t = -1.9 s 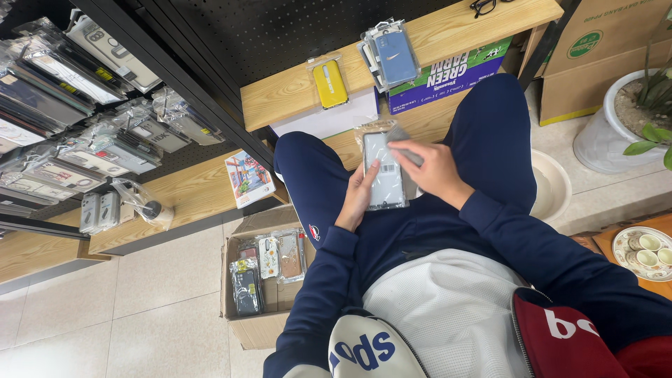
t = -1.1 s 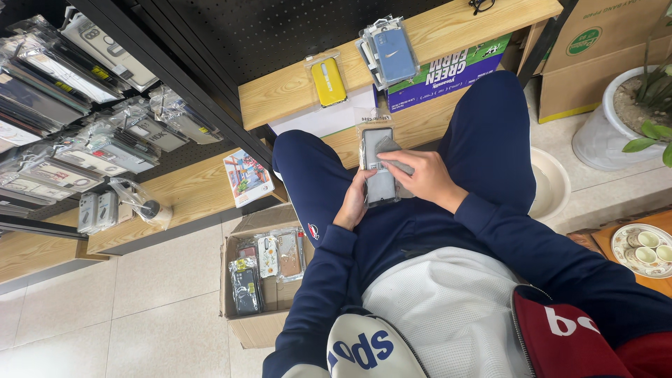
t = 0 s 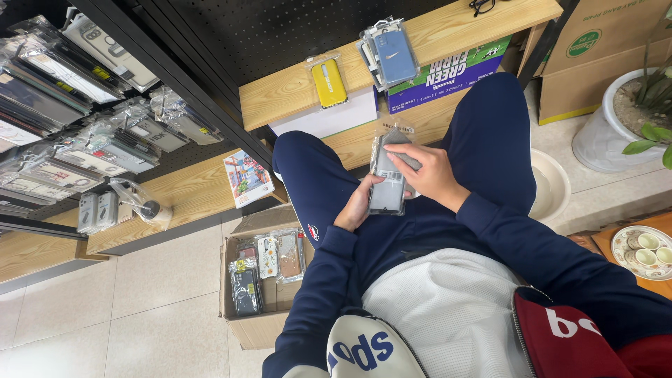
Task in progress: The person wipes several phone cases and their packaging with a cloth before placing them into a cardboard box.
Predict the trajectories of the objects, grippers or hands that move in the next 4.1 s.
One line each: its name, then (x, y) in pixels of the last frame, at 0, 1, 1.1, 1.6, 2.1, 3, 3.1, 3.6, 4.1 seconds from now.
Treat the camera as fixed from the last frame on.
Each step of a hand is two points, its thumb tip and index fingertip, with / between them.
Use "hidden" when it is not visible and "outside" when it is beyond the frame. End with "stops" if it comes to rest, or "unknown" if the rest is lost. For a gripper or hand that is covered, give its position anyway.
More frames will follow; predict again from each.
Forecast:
gray cleaning cloth: (400, 147) (401, 147) (400, 146) (399, 147) (395, 153) (400, 148) (405, 141) (401, 147) (393, 159)
left hand: (390, 175)/(394, 169) (391, 177)/(397, 175) (386, 175)/(392, 169) (385, 175)/(395, 179) (374, 169)/(385, 172) (386, 174)/(397, 182) (395, 171)/(407, 180) (395, 173)/(405, 183) (367, 157)/(388, 157)

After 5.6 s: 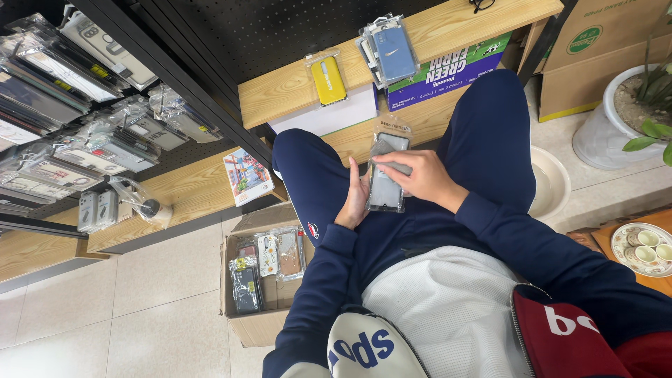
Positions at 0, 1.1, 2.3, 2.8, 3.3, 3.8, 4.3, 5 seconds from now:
bagged black phone case with gray inside: (387, 170) (370, 161) (381, 166) (377, 164) (369, 161) (388, 172) (388, 173) (396, 178)
gray cleaning cloth: (388, 158) (380, 167) (397, 146) (394, 147) (391, 154) (400, 145) (396, 150) (407, 138)
left hand: (352, 158)/(390, 156) (341, 156)/(369, 149) (364, 149)/(385, 152) (361, 151)/(380, 154) (352, 147)/(374, 150) (381, 151)/(393, 155) (383, 149)/(393, 154) (397, 153)/(400, 152)
right hand: (382, 166)/(374, 162) (376, 178)/(370, 176) (393, 155)/(387, 152) (390, 156)/(382, 152) (387, 163)/(379, 160) (392, 152)/(384, 147) (391, 157)/(384, 152) (401, 144)/(394, 139)

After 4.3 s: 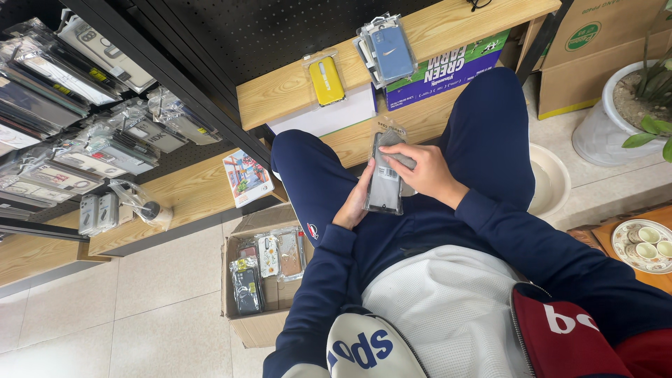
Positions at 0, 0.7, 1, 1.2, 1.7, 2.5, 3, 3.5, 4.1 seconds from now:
bagged black phone case with gray inside: (386, 172) (394, 178) (392, 177) (391, 177) (359, 160) (386, 72) (393, 49) stops
gray cleaning cloth: (395, 149) (405, 138) (398, 145) (399, 144) (380, 181) (405, 123) (414, 94) (426, 117) (429, 128)
left hand: (382, 148)/(392, 154) (395, 152)/(398, 152) (382, 154)/(389, 156) (383, 156)/(398, 159) (338, 153)/(371, 154) (340, 154)/(346, 140) (359, 148)/(365, 141) (336, 99)/(335, 98) (333, 95)/(331, 102)
right hand: (389, 156)/(382, 151) (399, 143)/(393, 138) (391, 153)/(380, 149) (391, 153)/(384, 148) (368, 187)/(365, 190) (396, 89)/(402, 108) (407, 64)/(404, 75) (417, 91)/(414, 93) (419, 104)/(416, 106)

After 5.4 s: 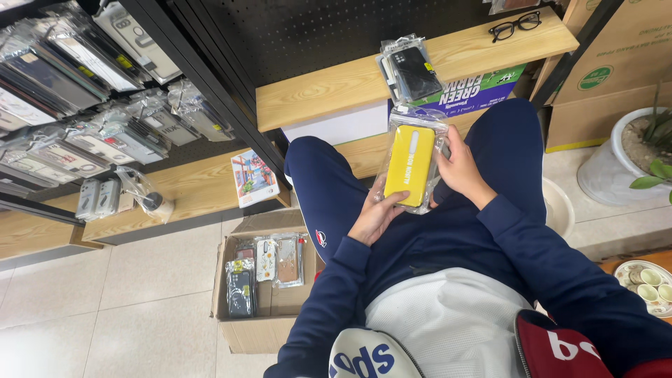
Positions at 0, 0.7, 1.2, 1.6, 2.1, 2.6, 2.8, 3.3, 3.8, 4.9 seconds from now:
bagged yellow phone case: (410, 164) (406, 161) (402, 161) (391, 156) (394, 159) (396, 162) (400, 164) (399, 163) (397, 163) (409, 175)
gray cleaning cloth: (442, 150) (426, 148) (423, 149) (401, 165) (402, 164) (410, 156) (427, 146) (423, 148) (419, 149) (427, 147)
left hand: (411, 192)/(402, 173) (403, 186)/(388, 155) (399, 186)/(386, 156) (389, 182)/(374, 155) (388, 186)/(374, 157) (388, 187)/(376, 157) (391, 190)/(380, 159) (391, 188)/(377, 158) (391, 188)/(378, 156) (405, 197)/(400, 163)
right hand: (431, 149)/(432, 132) (421, 152)/(423, 140) (418, 154)/(415, 147) (406, 174)/(394, 168) (407, 173)/(396, 168) (413, 163)/(404, 157) (424, 155)/(417, 147) stops

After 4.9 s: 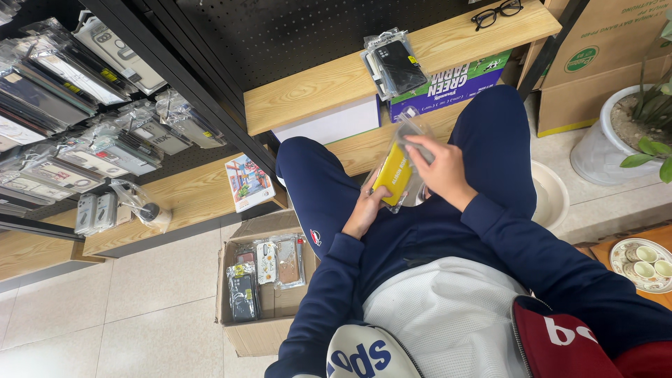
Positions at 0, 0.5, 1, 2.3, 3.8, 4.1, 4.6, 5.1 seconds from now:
bagged yellow phone case: (396, 169) (397, 171) (397, 162) (374, 157) (396, 169) (399, 169) (396, 169) (393, 163)
gray cleaning cloth: (414, 141) (411, 140) (387, 164) (405, 141) (412, 141) (420, 138) (407, 145) (389, 161)
left hand: (396, 192)/(389, 158) (392, 194)/(389, 161) (388, 193)/(384, 166) (372, 180)/(364, 156) (393, 194)/(388, 157) (396, 196)/(391, 158) (395, 194)/(389, 157) (393, 194)/(386, 157)
right hand: (411, 149)/(404, 141) (410, 149)/(403, 141) (392, 172)/(381, 166) (406, 151)/(399, 144) (407, 148)/(403, 141) (415, 140)/(410, 134) (405, 152)/(398, 145) (393, 168)/(383, 162)

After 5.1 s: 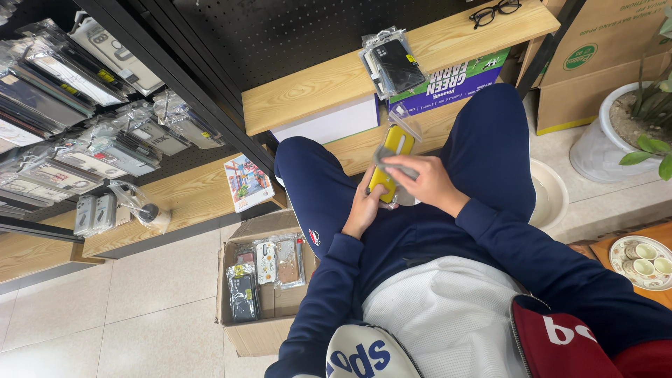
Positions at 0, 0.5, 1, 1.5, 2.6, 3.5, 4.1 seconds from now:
bagged yellow phone case: (392, 163) (386, 160) (368, 152) (372, 157) (376, 160) (394, 169) (390, 164)
gray cleaning cloth: (387, 161) (384, 171) (383, 165) (397, 151) (416, 139) (426, 137) (425, 139)
left hand: (391, 193)/(384, 157) (384, 193)/(374, 158) (360, 167)/(353, 152) (356, 168)/(354, 157) (360, 168)/(363, 162) (390, 181)/(390, 160) (382, 178)/(382, 159)
right hand: (391, 167)/(381, 162) (384, 175)/(375, 170) (388, 171)/(378, 166) (399, 157)/(390, 151) (408, 142)/(405, 137) (420, 133)/(417, 131) (420, 133)/(416, 131)

